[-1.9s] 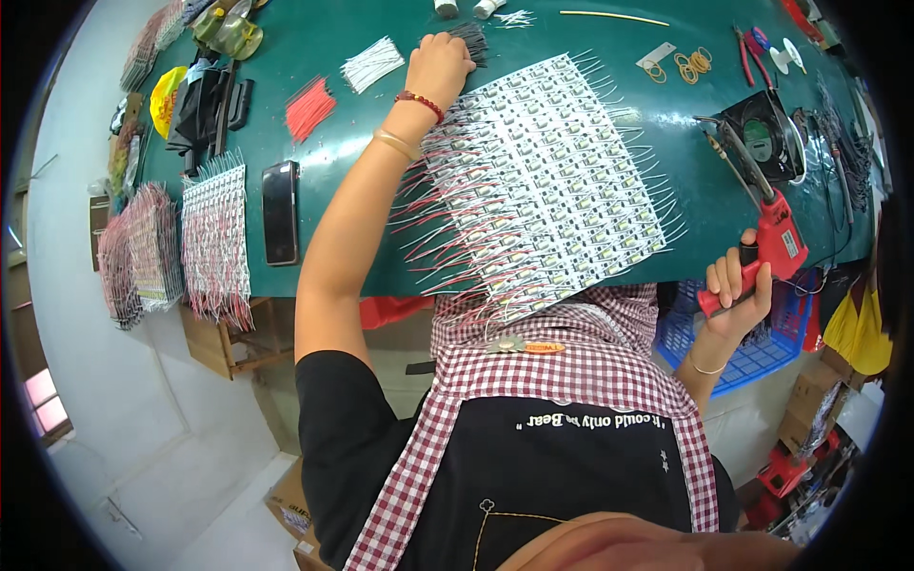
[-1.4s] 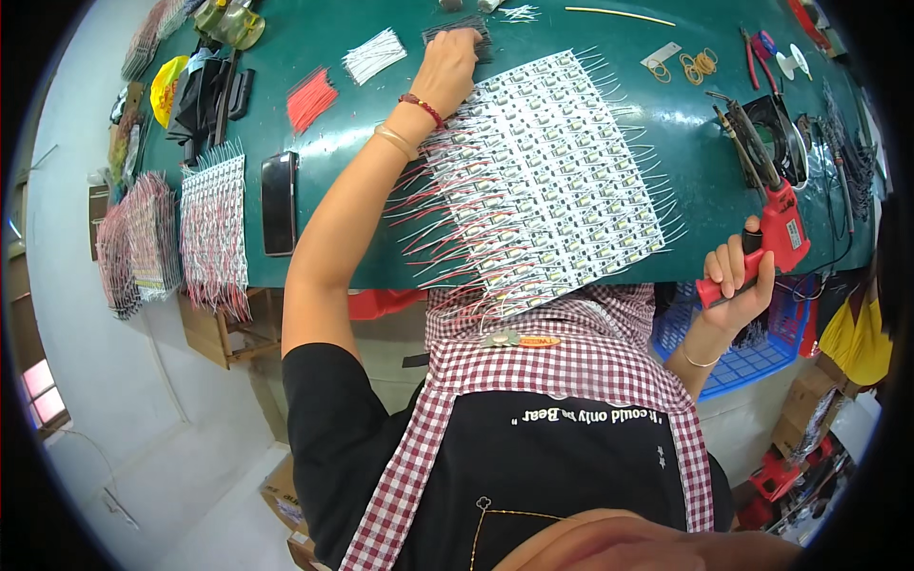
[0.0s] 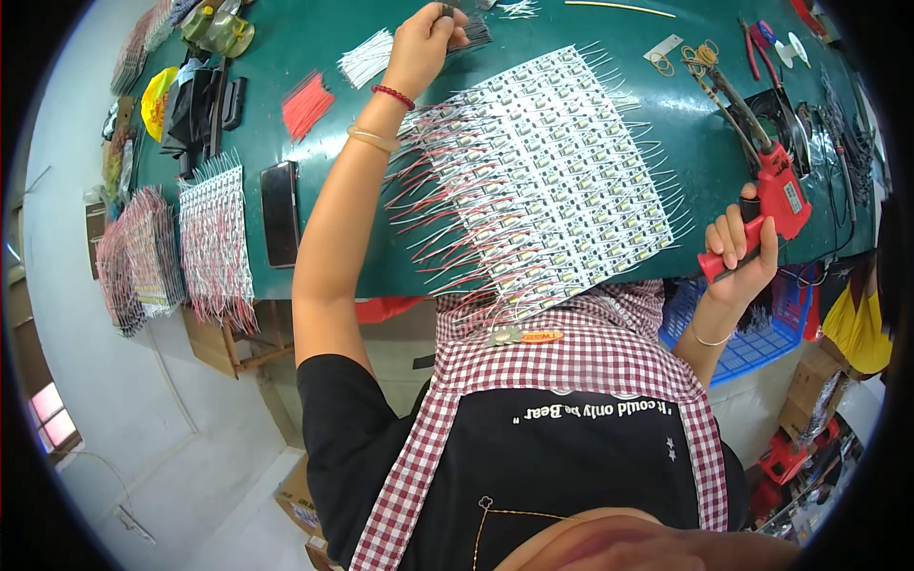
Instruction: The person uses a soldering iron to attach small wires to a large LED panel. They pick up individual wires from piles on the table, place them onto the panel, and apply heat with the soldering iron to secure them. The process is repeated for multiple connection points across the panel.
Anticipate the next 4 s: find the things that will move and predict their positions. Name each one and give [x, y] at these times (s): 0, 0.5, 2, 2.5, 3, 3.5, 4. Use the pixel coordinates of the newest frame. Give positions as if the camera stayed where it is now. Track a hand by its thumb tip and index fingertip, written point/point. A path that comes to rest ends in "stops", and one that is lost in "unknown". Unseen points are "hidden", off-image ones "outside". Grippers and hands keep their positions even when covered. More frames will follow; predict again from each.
red soldering gun: [778, 181] [779, 185] [780, 172] [700, 82] [658, 87] [663, 128] [680, 143]
small bunch of black wires: [448, 14] [433, 20] [446, 49] [565, 111] [599, 156] [560, 122] [581, 143]
left hand: [449, 21]/[460, 25] [439, 21]/[452, 26] [451, 54]/[466, 46] [563, 120]/[576, 124] [595, 165]/[603, 172] [539, 94]/[550, 85] [555, 117]/[562, 103]
right hand: [770, 218]/[747, 189] [771, 222]/[749, 192] [770, 211]/[739, 174] [678, 127]/[660, 97] [633, 131]/[625, 123] [603, 185]/[617, 156] [606, 195]/[626, 168]

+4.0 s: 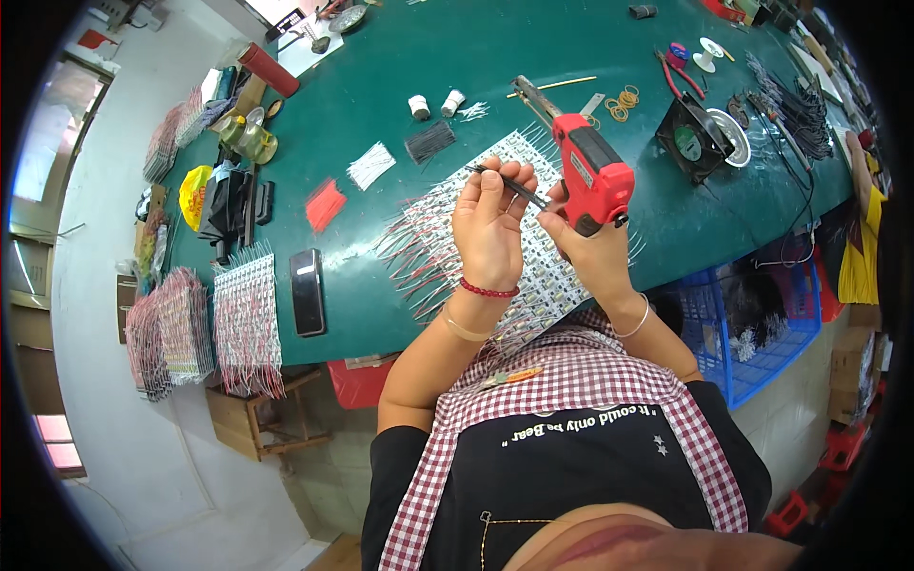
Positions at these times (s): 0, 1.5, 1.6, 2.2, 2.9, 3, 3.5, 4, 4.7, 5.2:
red soldering gun: [588, 163] [602, 155] [600, 156] [588, 166] [563, 193] [565, 189] [587, 194] [619, 168] [579, 216] [570, 238]
small bunch of black wires: [514, 187] [565, 207] [570, 213] [563, 219] [550, 235] [551, 237] [550, 239] [447, 203] [471, 214] [475, 218]
left hand: [490, 173]/[496, 163] [565, 222]/[568, 211] [566, 229]/[568, 216] [564, 228]/[564, 222] [551, 241]/[550, 239] [550, 242]/[552, 237] [541, 246]/[541, 237] [444, 208]/[446, 202] [454, 229]/[465, 217] [460, 234]/[467, 224]
right hand: [542, 220]/[555, 197] [572, 206]/[579, 196] [572, 209]/[580, 201] [571, 220]/[573, 195] [560, 238]/[563, 203] [557, 238]/[563, 203] [564, 252]/[570, 240] [599, 211]/[596, 190] [566, 252]/[568, 247] [553, 273]/[561, 271]

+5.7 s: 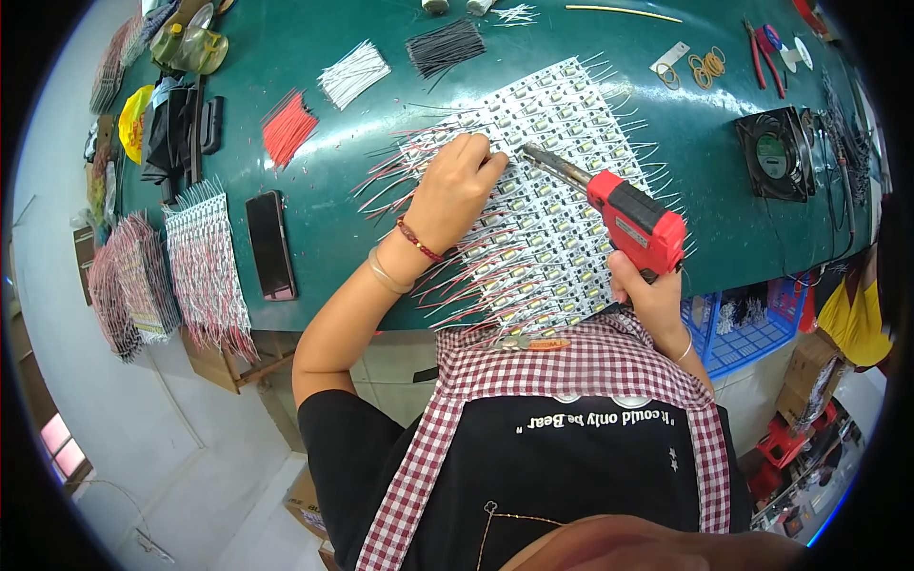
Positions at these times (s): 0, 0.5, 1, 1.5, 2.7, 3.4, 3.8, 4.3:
red soldering gun: [633, 217] [653, 219] [665, 249] [632, 247] [629, 247] [657, 254] [644, 263] [644, 271]
small bunch of black wires: [510, 156] [509, 155] [522, 173] [520, 174] [520, 173] [518, 169] [528, 189] [527, 190]
left hand: [488, 173]/[501, 159] [490, 175]/[503, 160] [496, 194]/[516, 177] [498, 193]/[512, 176] [502, 191]/[515, 175] [495, 187]/[511, 172] [499, 207]/[521, 192] [501, 208]/[521, 194]
right hand: [606, 257]/[614, 246] [632, 257]/[627, 235] [638, 281]/[634, 290] [606, 285]/[613, 272] [603, 284]/[610, 272] [629, 290]/[628, 290] [621, 295]/[618, 280] [611, 308]/[618, 292]

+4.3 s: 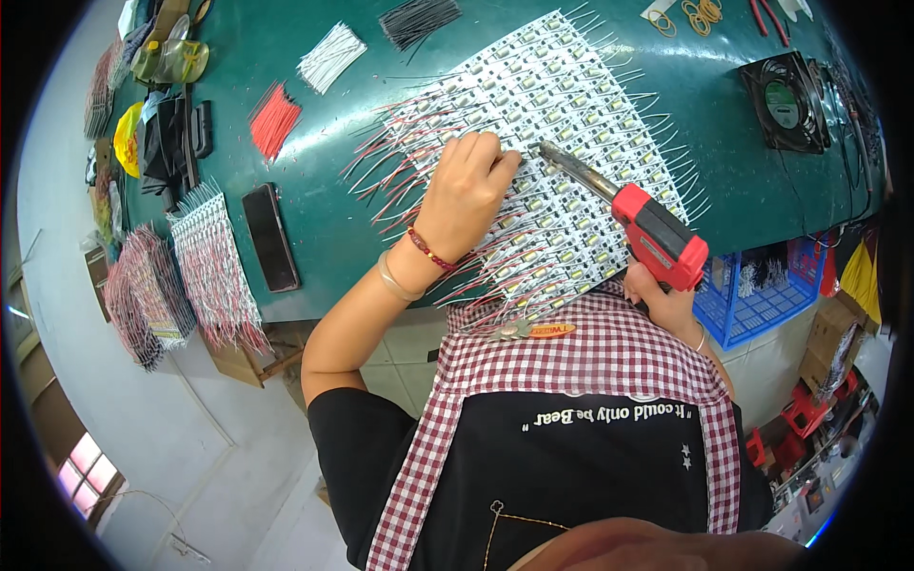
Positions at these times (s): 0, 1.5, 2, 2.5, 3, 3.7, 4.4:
red soldering gun: [656, 231] [668, 241] [660, 249] [665, 256] [666, 257] [664, 269] [665, 275]
small bunch of black wires: [521, 153] [528, 161] [534, 170] [534, 169] [534, 170] [544, 189] [541, 188]
left hand: [496, 174]/[515, 158] [501, 185]/[521, 165] [506, 192]/[527, 174] [510, 191]/[528, 176] [513, 192]/[529, 174] [516, 209]/[536, 191] [516, 204]/[535, 191]
right hand: [623, 273]/[629, 256] [639, 276]/[638, 274] [630, 287]/[633, 271] [631, 292]/[632, 281] [633, 292]/[634, 283] [634, 302]/[637, 288] [634, 309]/[634, 299]

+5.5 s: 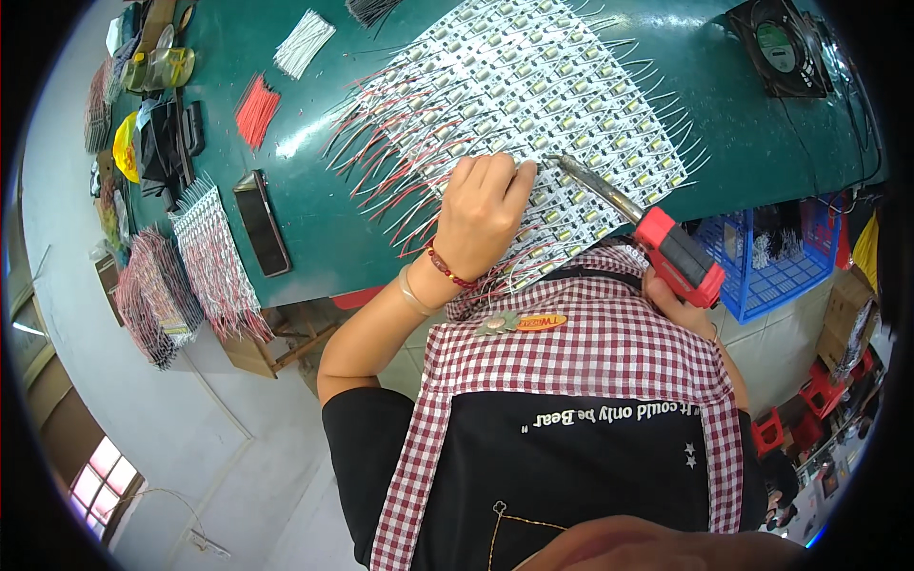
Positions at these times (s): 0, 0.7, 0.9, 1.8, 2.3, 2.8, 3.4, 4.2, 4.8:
red soldering gun: [674, 253] [668, 253] [675, 252] [685, 264] [692, 254] [693, 238] [679, 264] [678, 270] [692, 273]
small bunch of black wires: [538, 163] [537, 163] [537, 163] [530, 172] [516, 159] [511, 156] [545, 180] [544, 175] [559, 193]
left hand: [515, 186]/[533, 165] [514, 188]/[531, 166] [515, 186]/[532, 167] [505, 183]/[516, 172] [499, 161]/[498, 160] [499, 159]/[500, 156] [516, 193]/[540, 185] [519, 187]/[535, 182] [529, 212]/[554, 199]
right hand: [642, 286]/[644, 278] [639, 282]/[643, 274] [641, 286]/[645, 280] [650, 296]/[648, 281] [655, 282]/[652, 281] [659, 270]/[655, 283] [650, 296]/[648, 285] [643, 301]/[646, 288] [656, 301]/[656, 290]

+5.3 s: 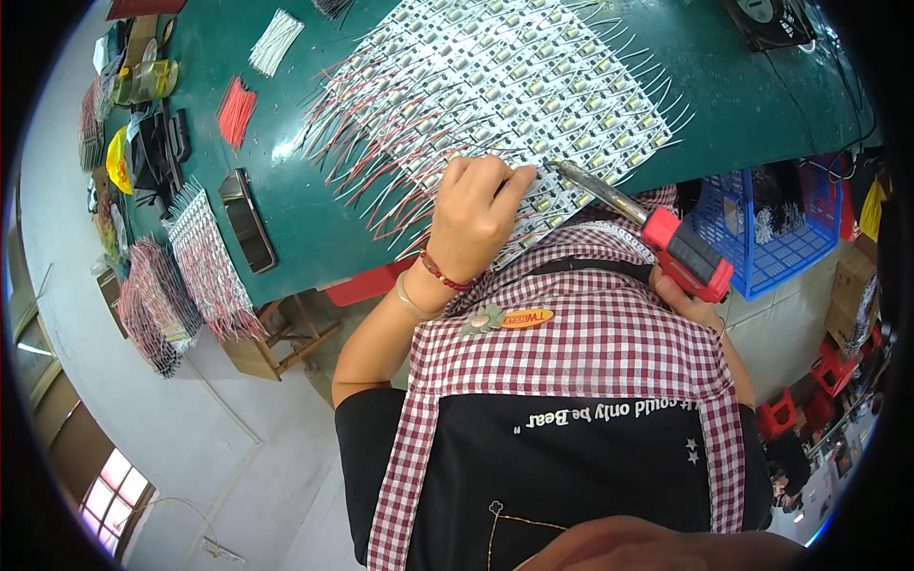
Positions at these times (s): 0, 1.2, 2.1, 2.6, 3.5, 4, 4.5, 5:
red soldering gun: [684, 251] [702, 259] [688, 276] [692, 277] [687, 289] [677, 286] [694, 283] [700, 284]
small bunch of black wires: [537, 168] [468, 188] [552, 184] [553, 191] [564, 199] stops
left hand: [508, 190]/[531, 172] [447, 216]/[469, 192] [528, 204]/[543, 188] [526, 207]/[548, 194] [543, 221]/[552, 199] [535, 215]/[552, 200] stops
right hand: [649, 287]/[652, 275] [661, 289]/[661, 283] [652, 304]/[656, 289] [655, 306]/[657, 298] [654, 316]/[655, 295] [647, 306]/[650, 288] [655, 315]/[658, 297] [659, 309]/[663, 287]

